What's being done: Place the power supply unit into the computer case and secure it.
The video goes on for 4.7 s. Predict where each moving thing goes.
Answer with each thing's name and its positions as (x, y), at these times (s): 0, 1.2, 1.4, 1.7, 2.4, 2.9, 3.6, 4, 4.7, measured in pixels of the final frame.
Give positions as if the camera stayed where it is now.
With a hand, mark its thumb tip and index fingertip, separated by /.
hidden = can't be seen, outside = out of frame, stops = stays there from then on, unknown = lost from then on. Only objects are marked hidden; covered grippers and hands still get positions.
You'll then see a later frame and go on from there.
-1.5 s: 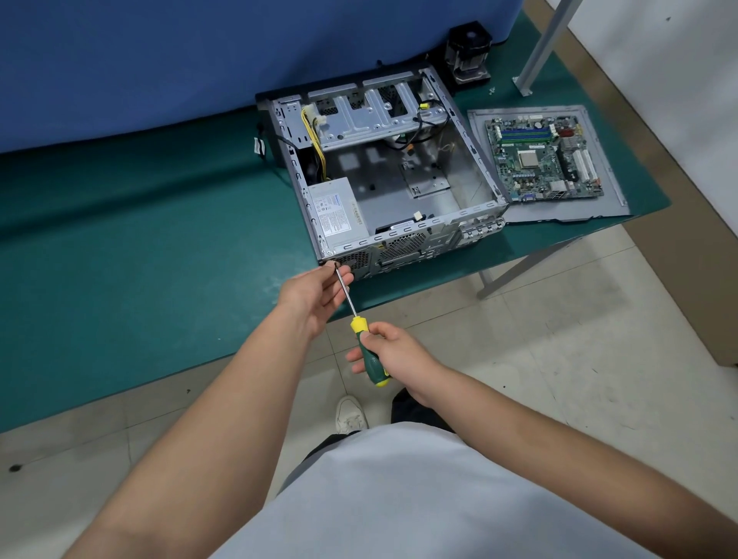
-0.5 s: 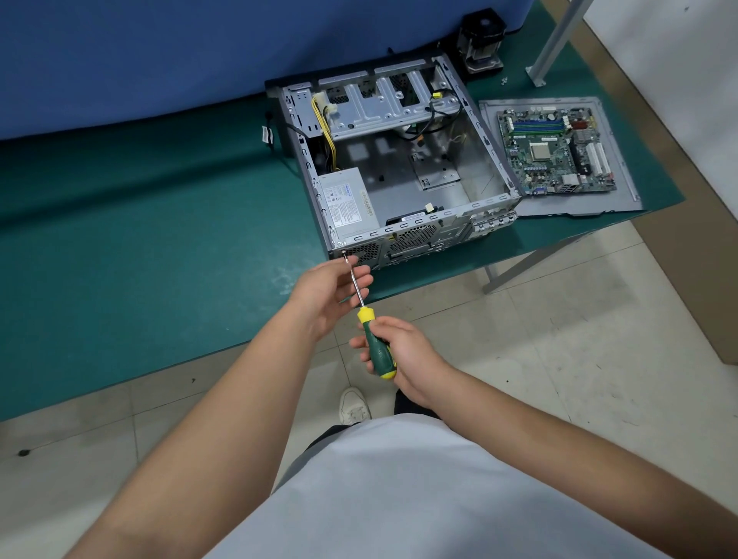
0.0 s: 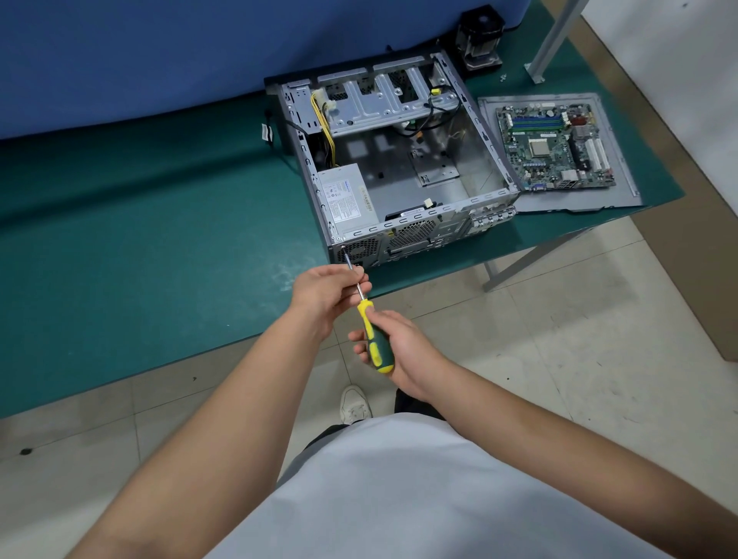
green and yellow screwdriver: (368, 316) (367, 314) (367, 313) (366, 314) (370, 308) (369, 313) (448, 198) (493, 118) (473, 133)
left hand: (362, 274)/(354, 273) (353, 282)/(349, 261) (352, 283)/(344, 258) (359, 275)/(339, 259) (355, 278)/(343, 258) (358, 273)/(342, 255) (359, 191)/(362, 180) (364, 164)/(356, 176) (362, 178)/(357, 193)
right hand: (362, 315)/(361, 322) (374, 307)/(353, 329) (355, 317)/(363, 324) (359, 314)/(356, 327) (358, 309)/(369, 321) (362, 302)/(360, 321) (432, 208)/(446, 214) (480, 147)/(500, 129) (497, 151)/(489, 140)

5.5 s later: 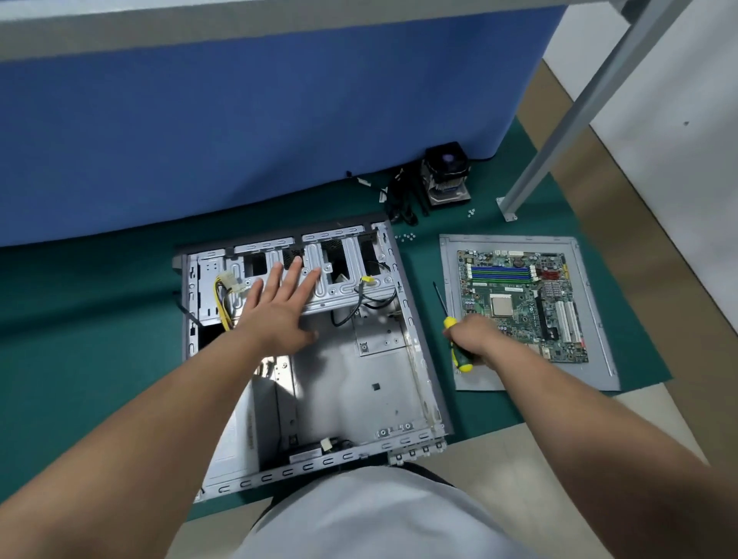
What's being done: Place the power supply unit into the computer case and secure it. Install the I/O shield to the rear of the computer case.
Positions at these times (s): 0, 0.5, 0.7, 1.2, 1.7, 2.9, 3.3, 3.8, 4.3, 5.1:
green and yellow screwdriver: (451, 328) (441, 299) (440, 295) (431, 294) stops
open metal computer case: (311, 352) (311, 352) (311, 352) (311, 354) (311, 354) (281, 353) (256, 343) (252, 339) (267, 336) (265, 345)
left hand: (317, 335)/(317, 266) (312, 334)/(316, 266) (315, 332)/(317, 265) (232, 304)/(207, 292) (250, 299)/(244, 288) (219, 315)/(225, 265) (198, 334)/(170, 295) (223, 351)/(235, 298) (234, 366)/(219, 354) (263, 383)/(233, 385)
right hand: (450, 334)/(458, 337) (437, 306)/(453, 296) (432, 293)/(447, 291) (405, 319)/(415, 294) (400, 321)/(415, 290) (429, 366)/(415, 318) (404, 288)/(386, 279) (351, 316)/(346, 287) (320, 399)/(340, 382) (355, 365)/(364, 340)

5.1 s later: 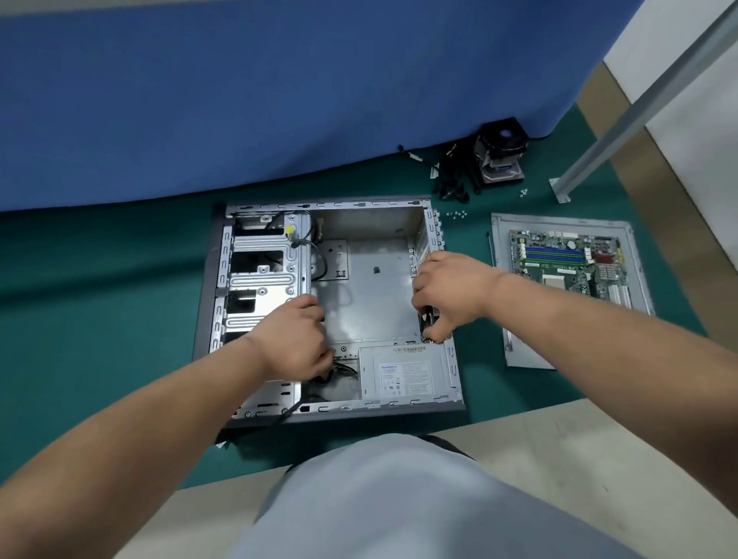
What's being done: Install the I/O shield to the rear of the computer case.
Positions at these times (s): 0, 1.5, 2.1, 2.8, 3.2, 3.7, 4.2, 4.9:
open metal computer case: (332, 311) (321, 327) (313, 313) (308, 303) stops
black cable with port connector and white tag: (421, 160) (421, 160) (421, 160) (426, 163) (435, 159) (387, 283) (382, 304) (400, 323)
left hand: (332, 347)/(302, 347) (321, 331)/(293, 335) (361, 193)/(349, 216) (360, 186)/(342, 214) (369, 185)/(365, 178) (383, 282)/(380, 278) (383, 302)/(377, 302) (401, 323)/(401, 324)
right hand: (424, 334)/(428, 311) (418, 308)/(428, 288) (465, 234)/(471, 238) (444, 192)/(450, 196) (450, 188)/(453, 189) (400, 279)/(392, 277) (431, 262)/(423, 258) (436, 310)/(429, 309)

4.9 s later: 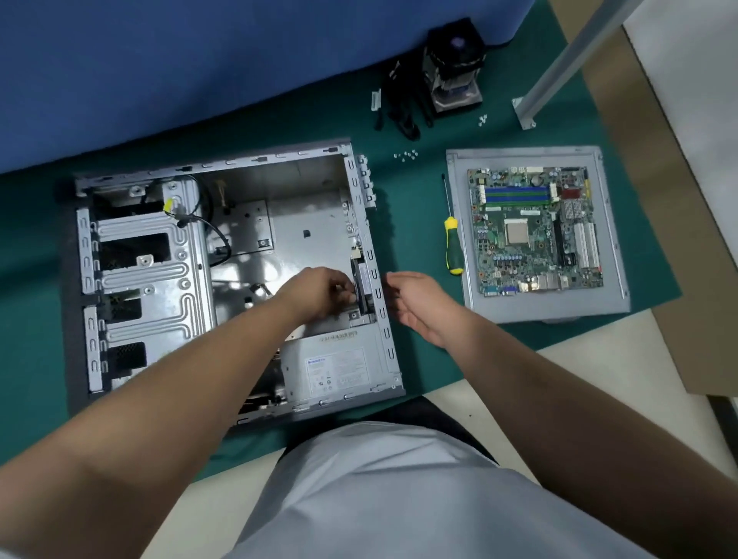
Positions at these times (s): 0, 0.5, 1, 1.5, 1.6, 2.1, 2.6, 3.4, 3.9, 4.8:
black cable with port connector and white tag: (349, 297) (349, 305) (281, 282) (282, 266) (284, 269) hidden hidden hidden hidden hidden
left hand: (350, 298)/(350, 300) (349, 305)/(351, 309) (358, 299)/(343, 307) (350, 300)/(331, 311) (349, 299)/(330, 312) (332, 312)/(346, 320) (336, 316)/(354, 316) (338, 313)/(357, 318) (341, 309)/(356, 323) (338, 311)/(353, 318)
right hand: (386, 281)/(380, 279) (384, 281)/(377, 285) (391, 287)/(380, 289) (396, 294)/(384, 290) (397, 294)/(385, 291) (400, 293)/(392, 289) (400, 294)/(393, 290) (401, 294)/(394, 292) (406, 233)/(400, 230) (406, 172)/(402, 173)

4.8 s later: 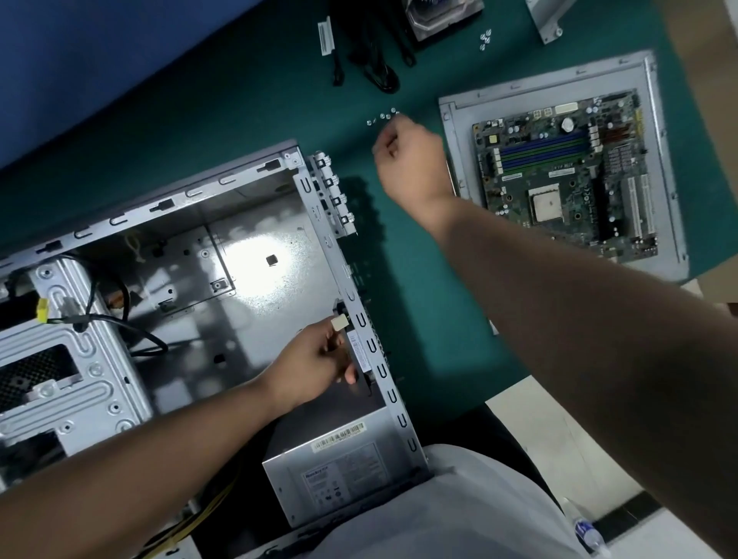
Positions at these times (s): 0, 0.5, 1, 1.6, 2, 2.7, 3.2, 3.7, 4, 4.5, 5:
small silver standoff screw: (393, 120) (387, 302) (384, 318) (377, 321) stops
left hand: (335, 357)/(354, 364) (340, 358)/(361, 366) (337, 361)/(364, 369) (345, 358)/(367, 366) (346, 357)/(363, 357) (349, 359)/(364, 366) (353, 358)/(365, 360) (354, 357)/(367, 360) (352, 358)/(369, 363) (350, 362)/(374, 371) (349, 363)/(378, 372)
right hand: (390, 148)/(384, 148) (388, 303)/(379, 301) (383, 325)/(384, 323) (373, 327)/(374, 320) (375, 329)/(373, 324) (374, 329)/(373, 325) (374, 332)/(374, 324) (377, 333)/(378, 325) (378, 332)/(376, 324) (381, 332)/(377, 328) (376, 327)/(376, 326)

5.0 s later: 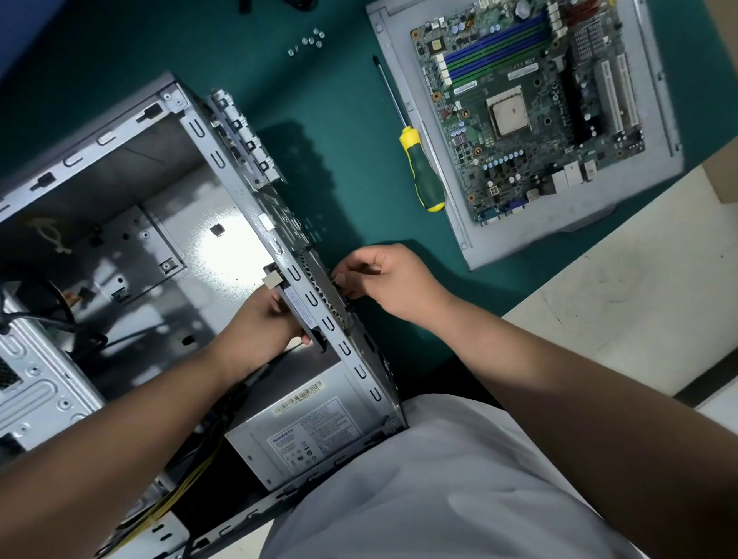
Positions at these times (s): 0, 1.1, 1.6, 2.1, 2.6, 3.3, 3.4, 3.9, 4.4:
left hand: (312, 323)/(335, 327) (315, 319)/(330, 315) (316, 319)/(327, 311) (317, 317)/(324, 308) (310, 317)/(321, 309) (312, 317)/(314, 311) (311, 317)/(307, 314) (312, 313)/(314, 310) (311, 313)/(315, 309)
right hand: (338, 282)/(335, 280) (337, 282)/(333, 280) (336, 283)/(335, 283) (337, 282)/(336, 283) (334, 283)/(333, 283) (336, 283)/(335, 283) (336, 283)/(335, 283) (331, 277)/(340, 282) (330, 269)/(341, 281)

